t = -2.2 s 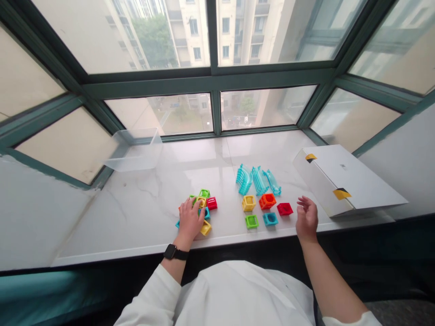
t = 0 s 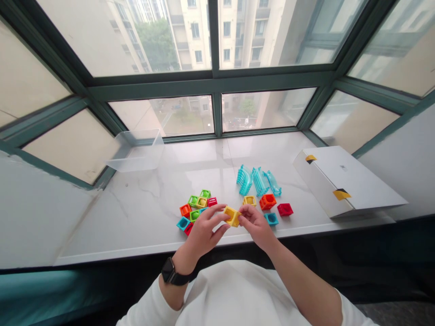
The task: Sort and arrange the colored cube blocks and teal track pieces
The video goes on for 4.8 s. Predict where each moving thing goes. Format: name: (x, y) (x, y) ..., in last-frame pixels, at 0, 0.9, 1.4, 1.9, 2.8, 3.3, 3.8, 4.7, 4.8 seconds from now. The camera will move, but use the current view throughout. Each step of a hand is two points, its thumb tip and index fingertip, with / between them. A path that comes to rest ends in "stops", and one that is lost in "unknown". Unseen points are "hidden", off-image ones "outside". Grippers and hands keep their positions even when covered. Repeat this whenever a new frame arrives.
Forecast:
yellow cube block: (232, 216) (238, 216) (266, 194) (262, 191) (292, 186) (275, 184) (265, 194) (251, 197) (250, 197)
left hand: (227, 225)/(230, 219) (233, 215)/(235, 220) (245, 206)/(252, 219) (242, 203)/(241, 196) (247, 210)/(242, 197) (246, 210)/(244, 199) stops
right hand: (239, 216)/(239, 215) (242, 224)/(241, 208) (268, 202)/(271, 191) (263, 198)/(266, 188) (288, 191)/(296, 183) (269, 188)/(272, 180) (261, 204)/(258, 190) (259, 200)/(250, 191) (257, 201)/(250, 193)

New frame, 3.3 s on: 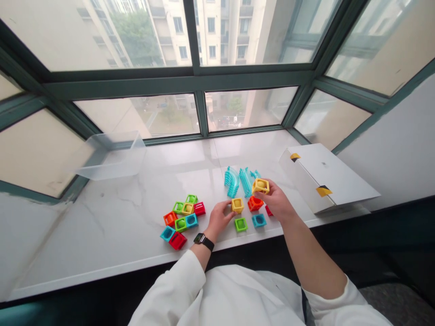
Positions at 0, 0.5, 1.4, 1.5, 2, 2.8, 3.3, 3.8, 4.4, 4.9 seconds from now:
yellow cube block: (261, 187) (252, 197) (238, 200) stops
right hand: (255, 192)/(258, 182) (248, 209)/(245, 194) (247, 202)/(238, 194) (245, 204)/(237, 196) (243, 204)/(237, 199) (242, 207)/(236, 200) (244, 207)/(235, 198) (244, 207)/(235, 199) (249, 203)/(241, 190) (269, 199)/(263, 195)

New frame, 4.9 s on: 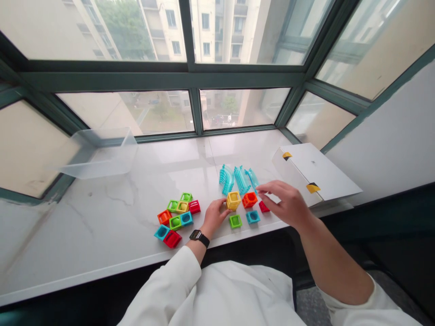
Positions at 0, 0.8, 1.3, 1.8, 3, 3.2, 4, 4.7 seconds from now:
red slotted cube block: (194, 206) (194, 206) (201, 213) (201, 210) (202, 201) stops
orange cube block: (164, 217) hidden hidden hidden hidden hidden (181, 225) (180, 206)
blue cube block: (162, 233) hidden hidden hidden hidden hidden hidden (177, 218)
green cube block: (175, 223) (175, 223) (175, 223) (175, 223) (175, 223) (175, 223) (185, 223) (191, 221)
green cube block: (173, 206) (173, 206) (179, 205) (181, 204) (179, 207) (180, 207) (186, 211) (186, 213)
yellow cube block: (183, 206) (183, 206) (187, 209) (189, 208) (189, 207) (189, 207) (194, 204) (194, 205)
blue cube block: (186, 218) (186, 218) (189, 223) (189, 222) (195, 217) (195, 217) (197, 216) (199, 214)
left hand: (229, 210)/(227, 200) (182, 214)/(179, 205) (187, 214)/(182, 209) (187, 214)/(184, 209) (176, 209)/(179, 210) (176, 210)/(180, 209) (180, 214)/(185, 210) (174, 199)/(177, 197)
right hand: (263, 195)/(257, 192) (203, 215)/(194, 202) (203, 219)/(204, 212) (205, 215)/(204, 209) (198, 222)/(192, 214) (200, 219)/(193, 212) (193, 220)/(191, 208) (196, 222)/(192, 213)

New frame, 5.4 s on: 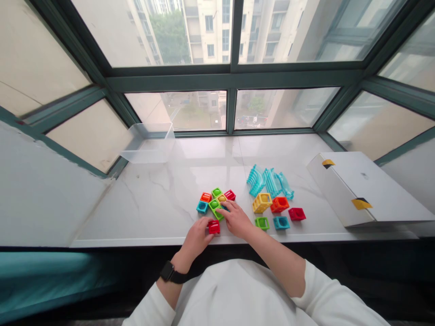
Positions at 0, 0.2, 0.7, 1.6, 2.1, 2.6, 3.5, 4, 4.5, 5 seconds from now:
red cube block: (214, 227) (205, 220) (221, 215) (257, 220) (285, 220) (326, 213) (313, 209) (308, 209) (305, 209) (304, 209)
left hand: (214, 233)/(215, 223) (207, 225)/(203, 216) (218, 215)/(214, 204) (240, 222)/(239, 210) (257, 225)/(256, 212) (255, 223)/(256, 216) (246, 218)/(248, 221) stops
right hand: (227, 219)/(216, 211) (227, 219)/(216, 210) (231, 221)/(224, 206) (249, 223)/(243, 223) (255, 229)/(263, 204) (299, 219)/(310, 203) (300, 214)/(305, 204) (298, 213)/(303, 203) (294, 215)/(302, 202) (294, 214)/(301, 202)

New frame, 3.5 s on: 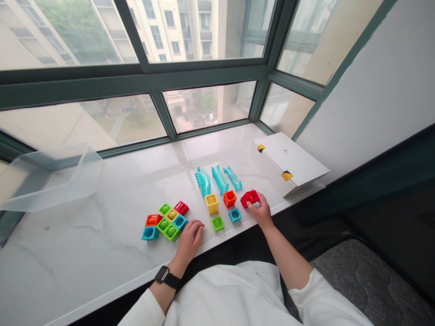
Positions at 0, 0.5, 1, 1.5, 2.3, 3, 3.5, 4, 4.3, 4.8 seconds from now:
left hand: (201, 227)/(205, 228) (201, 227)/(205, 228) (202, 227)/(205, 229) (201, 227)/(205, 229) (202, 227)/(205, 229) (202, 228)/(205, 229) (202, 227)/(205, 229) (203, 230)/(205, 231) (185, 234)/(191, 234) (150, 236)/(143, 227)
right hand: (249, 202)/(251, 192) (247, 202)/(250, 191) (245, 204)/(249, 191) (245, 204)/(249, 191) (246, 205)/(248, 191) (246, 205)/(249, 191) (245, 205)/(251, 189) (258, 199)/(266, 184) (243, 201)/(247, 186) (197, 229)/(185, 226)

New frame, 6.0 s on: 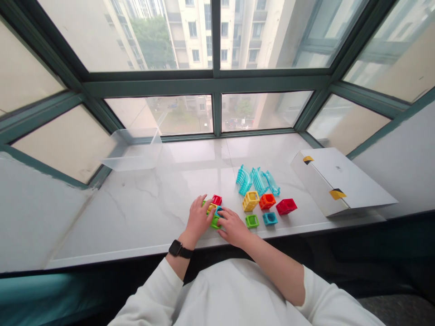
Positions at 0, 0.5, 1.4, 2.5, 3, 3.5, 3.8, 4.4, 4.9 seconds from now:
green cube block: (215, 222) (218, 224) (231, 212) (232, 225) (235, 220) (235, 219) (234, 221) (238, 221) (247, 222)
left hand: (213, 209)/(213, 201) (217, 209)/(217, 200) (218, 210)/(220, 199) (227, 220)/(236, 215) (236, 221)/(238, 211) (237, 222)/(235, 207) (227, 214)/(232, 223) (222, 211)/(218, 218) (245, 232)/(243, 212)
right hand: (218, 231)/(217, 227) (222, 231)/(220, 230) (240, 219)/(241, 208) (240, 227)/(233, 218) (243, 224)/(238, 215) (241, 223)/(238, 212) (234, 232)/(235, 214) (239, 230)/(241, 213) (248, 233)/(251, 217)

